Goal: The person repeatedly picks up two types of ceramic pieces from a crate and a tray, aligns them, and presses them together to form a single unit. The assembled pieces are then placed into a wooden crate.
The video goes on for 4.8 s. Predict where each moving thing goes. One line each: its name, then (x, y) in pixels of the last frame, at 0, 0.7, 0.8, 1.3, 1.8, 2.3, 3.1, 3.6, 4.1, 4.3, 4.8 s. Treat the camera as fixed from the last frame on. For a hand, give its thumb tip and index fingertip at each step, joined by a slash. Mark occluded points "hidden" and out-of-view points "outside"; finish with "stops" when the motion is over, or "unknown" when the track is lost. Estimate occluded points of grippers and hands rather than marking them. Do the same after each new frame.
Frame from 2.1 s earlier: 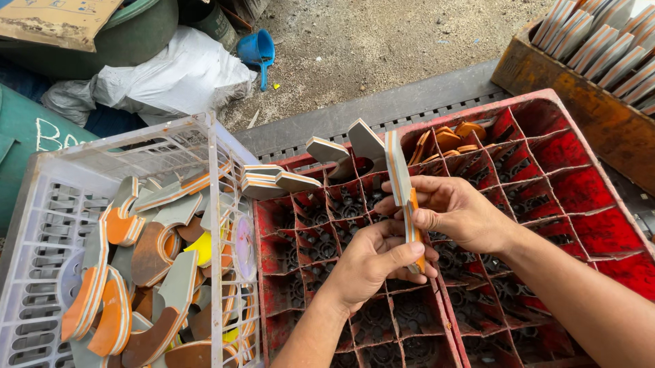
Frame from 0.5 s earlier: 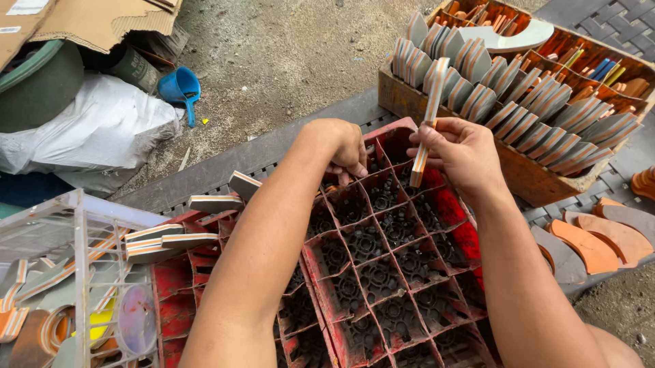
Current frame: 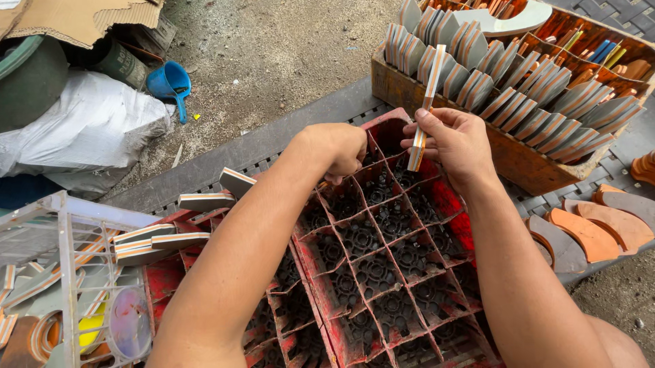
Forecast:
gray knife-shaped piece with orange handle: (427, 105) (436, 106) (436, 107) (322, 181) (312, 214) (305, 215) (307, 212) (306, 216) (303, 221) stops
curved orange handle piece: hidden (362, 149) (363, 147) (313, 215) (281, 237) (286, 246) (295, 235) (295, 236) (295, 236) (294, 236) (299, 242)
left hand: (351, 169)/(350, 175) (345, 126)/(340, 128) (341, 124)/(335, 126) (295, 156)/(288, 170) (287, 264)/(282, 243) (291, 269)/(281, 249) (293, 264)/(295, 250) (298, 264)/(297, 250) (295, 257)/(299, 254) (295, 258)/(299, 255) (302, 262)/(301, 252)
right hand: (422, 112)/(414, 118) (431, 110)/(422, 120) (429, 111)/(422, 120) (327, 197)/(323, 170) (301, 231)/(293, 216) (296, 235)/(294, 220) (298, 233)/(296, 215) (295, 237)/(296, 220) (296, 240)/(299, 229) (295, 240)/(301, 230) (301, 237)/(307, 225)

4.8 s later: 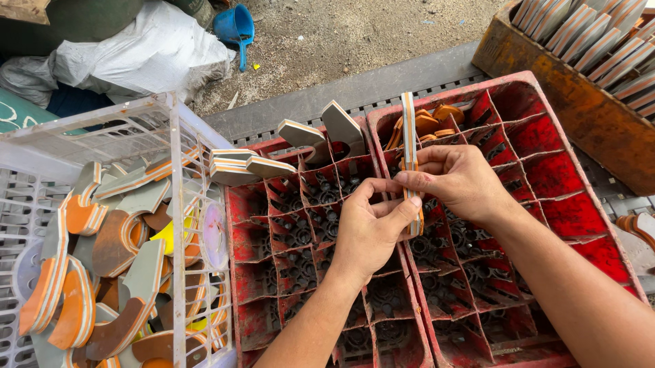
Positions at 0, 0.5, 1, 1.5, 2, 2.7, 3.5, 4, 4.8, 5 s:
gray knife-shaped piece with orange handle: (411, 164) (435, 163) (422, 158) (440, 157) (441, 170) (410, 153) (421, 166) (304, 184) (73, 237) (73, 237)
curved orange handle piece: (403, 182) (417, 198) (408, 196) (418, 196) (424, 213) (407, 194) (404, 202) hidden hidden hidden
gray knife-shaped piece with striped edge: (343, 129) (343, 129) (343, 129) (343, 129) (343, 129) (343, 129) (343, 129) (343, 129) (343, 129) (346, 76)
left hand: (415, 197)/(405, 191) (401, 190)/(430, 206) (399, 190)/(429, 207) (434, 210)/(444, 201) (460, 253)/(456, 214) (435, 221)/(413, 199) (425, 212)/(403, 226) (287, 266)/(282, 260) (343, 236)/(325, 246) (300, 169)/(302, 163)
right hand: (405, 177)/(405, 169) (446, 177)/(416, 156) (427, 173)/(407, 164) (421, 177)/(405, 177) (452, 190)/(413, 156) (423, 166)/(428, 154) (429, 172)/(410, 157) (463, 147)/(445, 87) (353, 137)/(364, 109) (362, 75)/(356, 58)

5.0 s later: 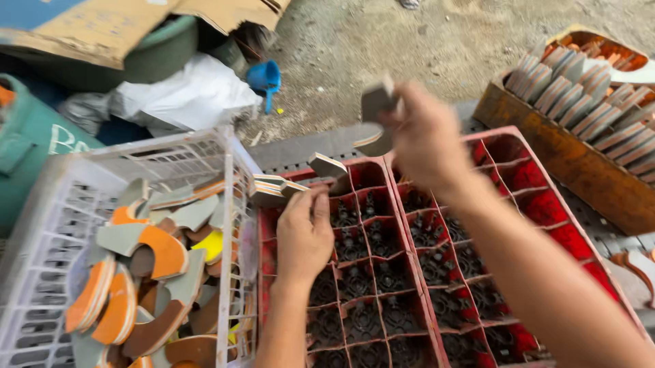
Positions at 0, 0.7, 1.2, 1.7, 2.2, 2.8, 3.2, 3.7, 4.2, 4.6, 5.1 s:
gray knife-shaped piece with striped edge: (379, 118) (380, 200) (388, 204) (375, 200) (379, 230) (419, 199) (444, 184) (435, 201) (428, 203) (416, 202) (420, 192)
curved orange handle piece: hidden hidden hidden (475, 146) (392, 250) (396, 243) (378, 226) (397, 226) (400, 223) (404, 223) (407, 219)
left hand: (332, 192)/(332, 188) (381, 219)/(389, 208) (384, 221)/(392, 215) (374, 215)/(385, 208) (390, 241)/(400, 226) (396, 234)/(400, 213) (372, 219)/(373, 214) (406, 237)/(391, 225) (409, 236)/(399, 220) (405, 237)/(406, 226) (423, 254)/(406, 217)
right hand: (390, 117)/(385, 104) (441, 161)/(457, 155) (456, 151)/(469, 144) (509, 138)/(483, 121) (410, 229)/(404, 224) (413, 222)/(407, 205) (437, 211)/(417, 192) (415, 223)/(407, 203) (411, 224)/(407, 211) (410, 221)/(402, 207) (413, 212)/(415, 197)

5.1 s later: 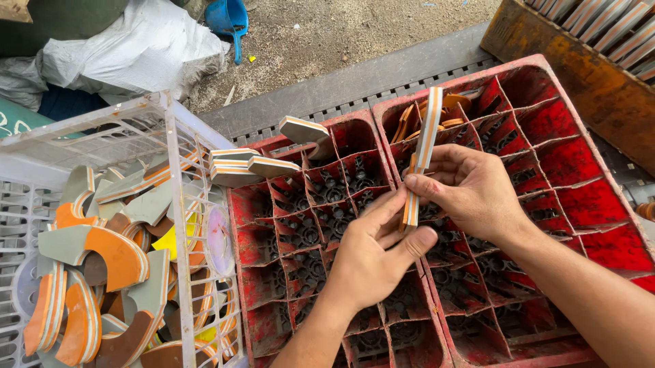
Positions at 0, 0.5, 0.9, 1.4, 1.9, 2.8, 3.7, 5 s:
gray knife-shaped piece with striped edge: (423, 155) (441, 160) (430, 165) (472, 171) (461, 177) (467, 185) (415, 164) (396, 225)
curved orange handle piece: (408, 189) (404, 181) (392, 191) (427, 205) (423, 214) (445, 240) (409, 210) hidden
left hand: (429, 231)/(407, 186) (393, 212)/(380, 199) (387, 211)/(380, 201) (425, 246)/(407, 215) (432, 229)/(431, 211) (417, 252)/(457, 213) (438, 241)/(414, 193) (408, 265)/(409, 246)
right hand: (414, 180)/(416, 161) (416, 187)/(425, 153) (424, 187)/(420, 165) (466, 191)/(444, 165) (436, 200)/(409, 179) (472, 209)/(419, 196) (430, 184)/(405, 187) (409, 221)/(387, 211)

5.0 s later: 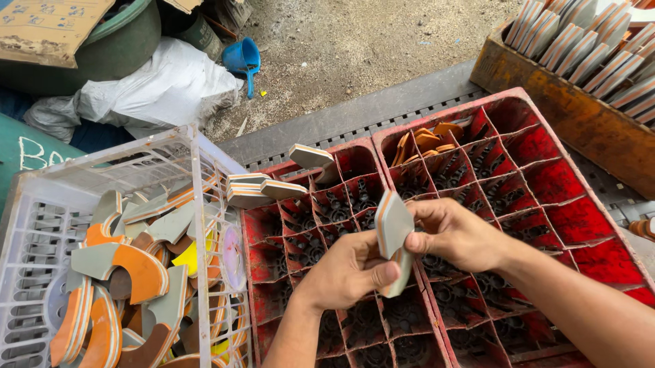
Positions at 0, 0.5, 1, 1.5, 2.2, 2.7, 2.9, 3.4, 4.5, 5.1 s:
gray knife-shaped piece with striped edge: (394, 241) (366, 202) (368, 200) (364, 194) (366, 200) (375, 203) (376, 201) (377, 201) (371, 200) (372, 203)
curved orange handle piece: hidden (368, 231) (365, 232) (365, 225) (369, 231) (380, 237) (382, 235) (385, 235) (381, 233) (379, 240)
curved orange handle piece: hidden hidden hidden (477, 94) (406, 217) (404, 228) (399, 232) (398, 234) (395, 232) (394, 239)
left hand: (406, 278)/(407, 261) (376, 224)/(382, 213) (378, 225)/(382, 215) (372, 218)/(381, 213) (375, 222)/(385, 214) (387, 227)/(395, 215) (388, 224)/(395, 213) (390, 227)/(396, 214) (386, 224)/(390, 213) (384, 227)/(391, 216)
right hand: (405, 237)/(386, 229) (432, 134)/(456, 130) (469, 123)/(465, 114) (501, 83)/(505, 75) (401, 216)/(403, 190) (402, 220)/(398, 196) (399, 217)/(395, 198) (398, 216)/(395, 199) (401, 274)/(386, 184) (401, 289)/(386, 191)

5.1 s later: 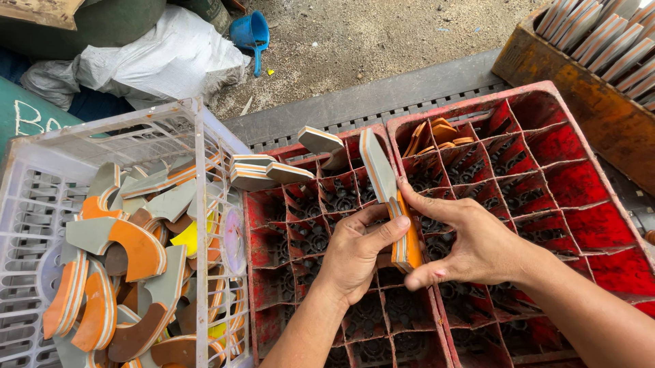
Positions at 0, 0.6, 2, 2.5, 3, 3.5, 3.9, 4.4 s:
gray knife-shaped piece with striped edge: (389, 194) (416, 183) (439, 180) (434, 177) (438, 190) (434, 206) (438, 212) (445, 222)
curved orange handle piece: (394, 233) (395, 218) (430, 222) (409, 214) (421, 228) (419, 228) (424, 234) (434, 256)
curved orange handle piece: (410, 233) (413, 220) hidden (432, 215) (443, 227) (445, 238) (448, 248) (451, 261)
left hand: (401, 220)/(408, 208) (425, 237)/(412, 218) (440, 260)/(422, 210) (423, 234)/(412, 215) (446, 260)/(425, 235) (447, 246)/(453, 242) (448, 254)/(457, 256) (404, 221)/(460, 260)
right hand: (415, 285)/(404, 182) (429, 212)/(423, 190) (448, 197)/(463, 190) (443, 197)/(430, 172) (452, 203)/(434, 186) (420, 227)/(406, 206) (417, 236)/(411, 222) (450, 223)/(426, 228)

